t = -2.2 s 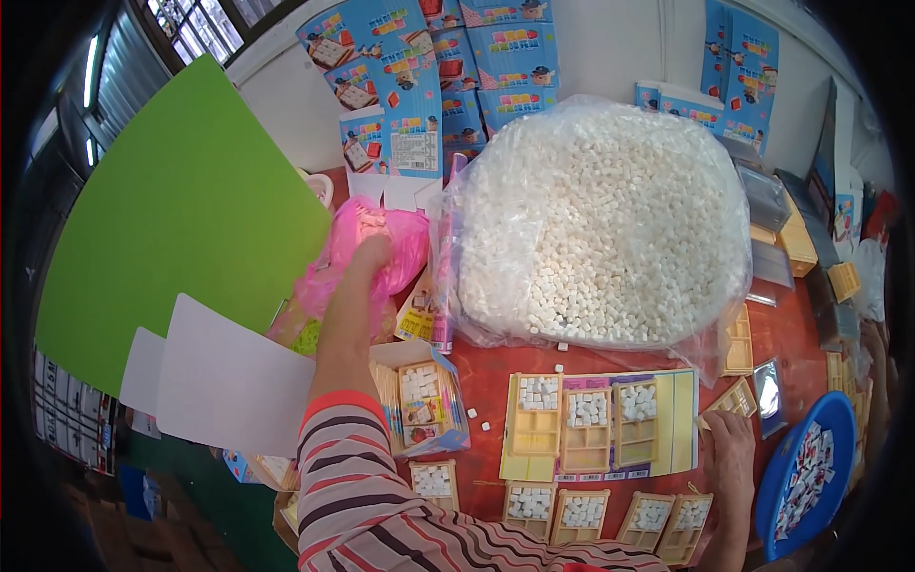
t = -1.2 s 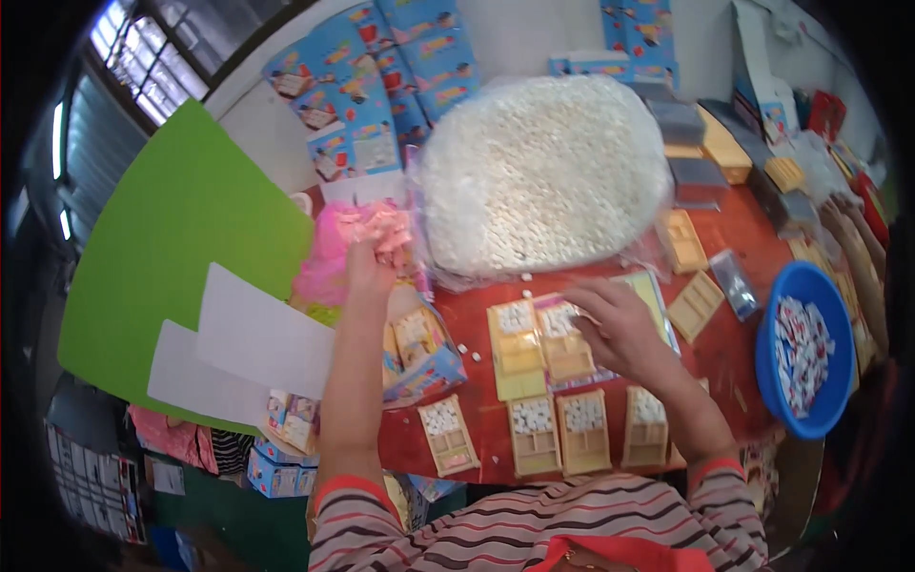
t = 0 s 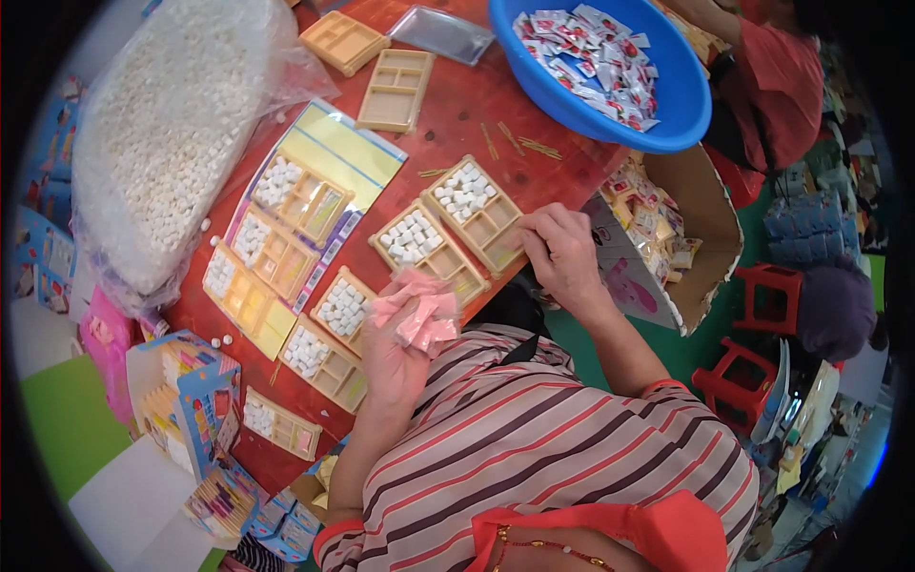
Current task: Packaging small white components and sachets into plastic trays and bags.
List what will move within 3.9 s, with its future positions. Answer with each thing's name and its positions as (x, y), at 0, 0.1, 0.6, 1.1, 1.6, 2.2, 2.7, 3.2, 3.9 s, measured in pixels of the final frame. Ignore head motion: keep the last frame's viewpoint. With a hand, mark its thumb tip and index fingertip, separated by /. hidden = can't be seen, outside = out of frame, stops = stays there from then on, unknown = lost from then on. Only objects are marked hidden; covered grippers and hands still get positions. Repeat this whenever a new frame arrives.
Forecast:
bunch of pink sachets: (422, 312) (420, 313) (396, 298) (352, 315) (349, 352) (315, 359) (308, 369) (306, 380) (382, 433)
left hand: (420, 296)/(423, 285) (418, 292)/(423, 281) (389, 285)/(395, 270) (343, 296)/(352, 281) (323, 326)/(324, 300) (304, 354)/(307, 329) (290, 363)/(290, 335) (289, 375)/(295, 355) (364, 420)/(378, 410)
right hand: (526, 235)/(525, 223) (523, 227)/(524, 209) (399, 255)/(398, 248) (336, 199)/(329, 195) (342, 337)/(321, 333) (288, 276)/(280, 268) (292, 352)/(290, 342) (255, 306)/(250, 294) (338, 365)/(336, 367)

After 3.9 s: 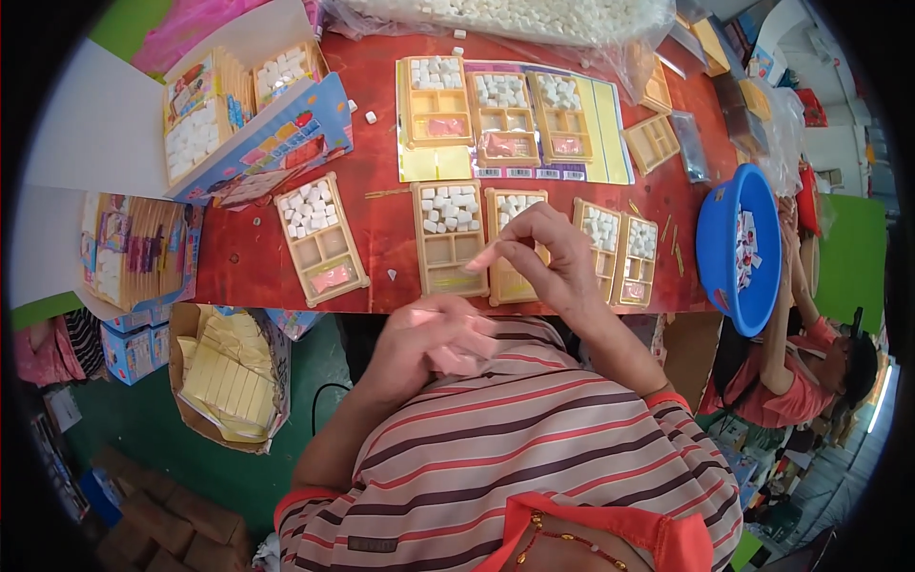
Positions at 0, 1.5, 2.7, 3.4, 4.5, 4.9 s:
bunch of pink sachets: (455, 340) (332, 348) (529, 313) (445, 178) (243, 266) (244, 241)
pink sachet: (479, 262) (455, 280) stops
pink sachet: hidden (431, 247) (643, 292) stops
pink sachet: hidden hidden (600, 308) (592, 289) stops
left hand: (455, 315)/(470, 317) (320, 329)/(325, 319) (541, 293)/(544, 282) (460, 158)/(461, 148) (226, 250)/(224, 244) (227, 242)/(208, 218)
right hand: (503, 249)/(499, 249) (460, 248)/(469, 241) (609, 316)/(609, 318) (630, 278)/(633, 275) (617, 237)/(617, 231) (614, 252)/(615, 243)

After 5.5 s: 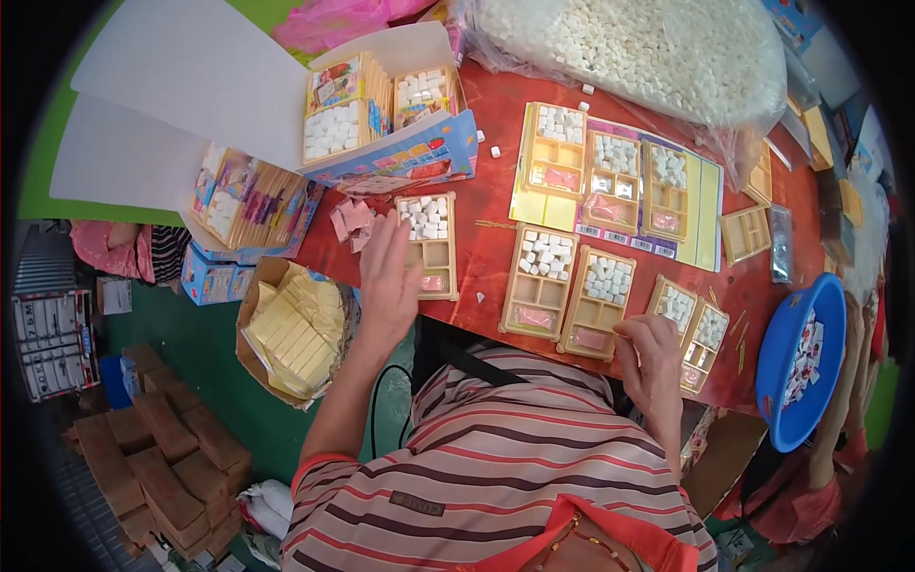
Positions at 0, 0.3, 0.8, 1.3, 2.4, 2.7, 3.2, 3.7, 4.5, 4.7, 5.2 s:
clear plastic tray lid: hidden hidden hidden hidden hidden hidden (777, 235) (776, 233) (689, 198) (672, 185) (679, 189)
left hand: (414, 264)/(403, 223) (449, 262)/(428, 204) (433, 261)/(426, 203) (533, 296)/(552, 265) (572, 312)/(594, 289) (578, 312)/(603, 289) (577, 316)/(603, 295) (577, 313)/(601, 293) (694, 239)/(667, 169) (676, 241)/(662, 180) (653, 243)/(655, 194)
right hand: (622, 341)/(624, 330) (617, 345)/(620, 335) (644, 325)/(649, 316) (746, 243)/(750, 242) (772, 248)/(767, 249) (771, 249)/(768, 249) (763, 253)/(762, 251) (767, 253)/(767, 249) (701, 241)/(689, 242) (679, 233)/(668, 238) (665, 235)/(654, 241)

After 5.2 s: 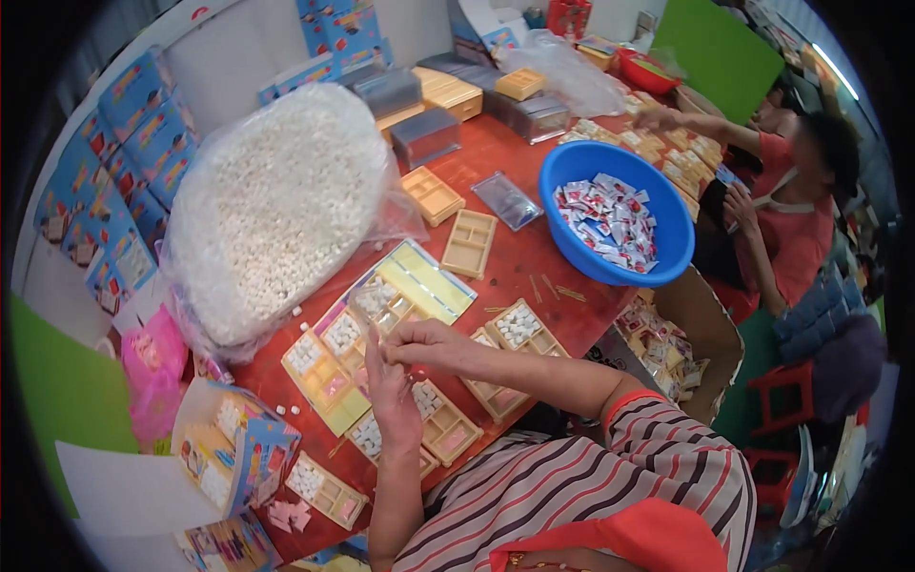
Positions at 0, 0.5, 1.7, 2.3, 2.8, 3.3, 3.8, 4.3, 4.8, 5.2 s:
clear plastic tray lid: (372, 317) (395, 313) (422, 335) (390, 326) (391, 375) (313, 374) (299, 431) hidden hidden hidden
beige tray with white pieces: (317, 370) (317, 370) (317, 370) (317, 370) (317, 370) (317, 370) (317, 370) (300, 361) (300, 370) (300, 370)
left hand: (393, 366)/(375, 330) (419, 369)/(392, 327) (420, 364)/(410, 326) (398, 377)/(399, 336) (418, 425)/(398, 379) (330, 404)/(293, 390) (333, 461)/(301, 442) (356, 489)/(316, 467) (340, 505)/(298, 494) (339, 523)/(302, 519)
right hand: (391, 355)/(395, 362) (402, 359)/(407, 366) (428, 356)/(433, 364) (487, 252)/(481, 257) (446, 344)/(409, 302) (339, 354)/(310, 338) (349, 387)/(340, 386) (357, 368)/(340, 355) (581, 211)/(570, 185) (575, 193)/(569, 180)

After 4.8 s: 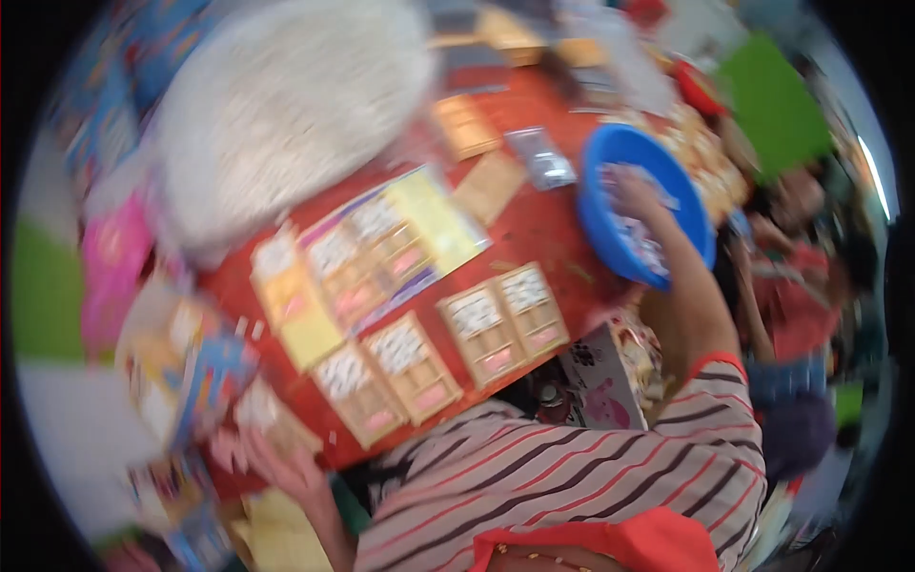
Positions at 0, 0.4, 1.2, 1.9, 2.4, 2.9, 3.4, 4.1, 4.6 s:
bunch of strawberry sachets: hidden hidden (667, 167) (324, 323) (347, 330) (331, 346) (347, 357) (390, 381) (387, 380)
strawberry sachet: hidden hidden hidden hidden hidden hidden hidden (404, 235) (351, 296)
left hand: (295, 441)/(250, 420) (290, 459)/(250, 449) (346, 383)/(291, 359) (291, 315)/(298, 284) (326, 316)/(319, 290) (305, 347)/(300, 320) (329, 348)/(319, 320) (375, 370)/(373, 342) unknown
right hand: (617, 196)/(615, 167) (614, 177)/(612, 162) (661, 153)/(656, 146) (316, 329)/(304, 301) (320, 302)/(327, 290) (302, 273)/(307, 268) (353, 341)/(353, 329) (423, 239)/(422, 234) (375, 290)/(372, 286)

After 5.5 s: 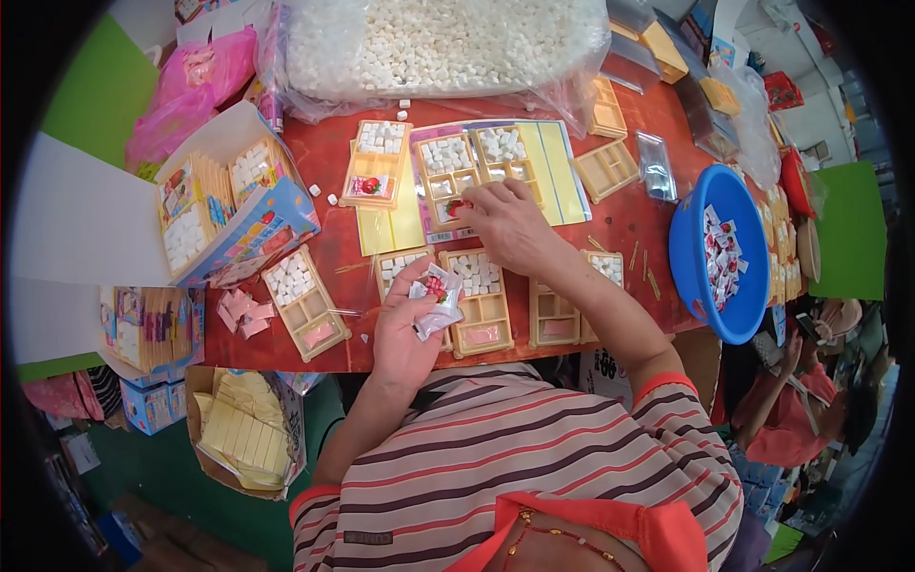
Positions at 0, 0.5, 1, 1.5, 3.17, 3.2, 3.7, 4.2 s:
bunch of strawberry sachets: (436, 300) (482, 313) (480, 298) (489, 315) (523, 347) (523, 347) (503, 364) (483, 354)
strawberry sachet: hidden (484, 261) (516, 195) stops
left hand: (433, 303)/(430, 257) (476, 309)/(479, 267) (476, 303)/(478, 256) (485, 311)/(487, 282) (522, 344)/(530, 315) (521, 344)/(530, 315) (509, 359)/(517, 330) (482, 369)/(491, 316)
right hand: (477, 230)/(464, 216) (497, 247)/(500, 244) (536, 190)/(542, 185) (537, 292)/(533, 297) (625, 327)/(629, 323) (617, 331)/(621, 326) (577, 333)/(575, 336) (545, 346)/(552, 335)

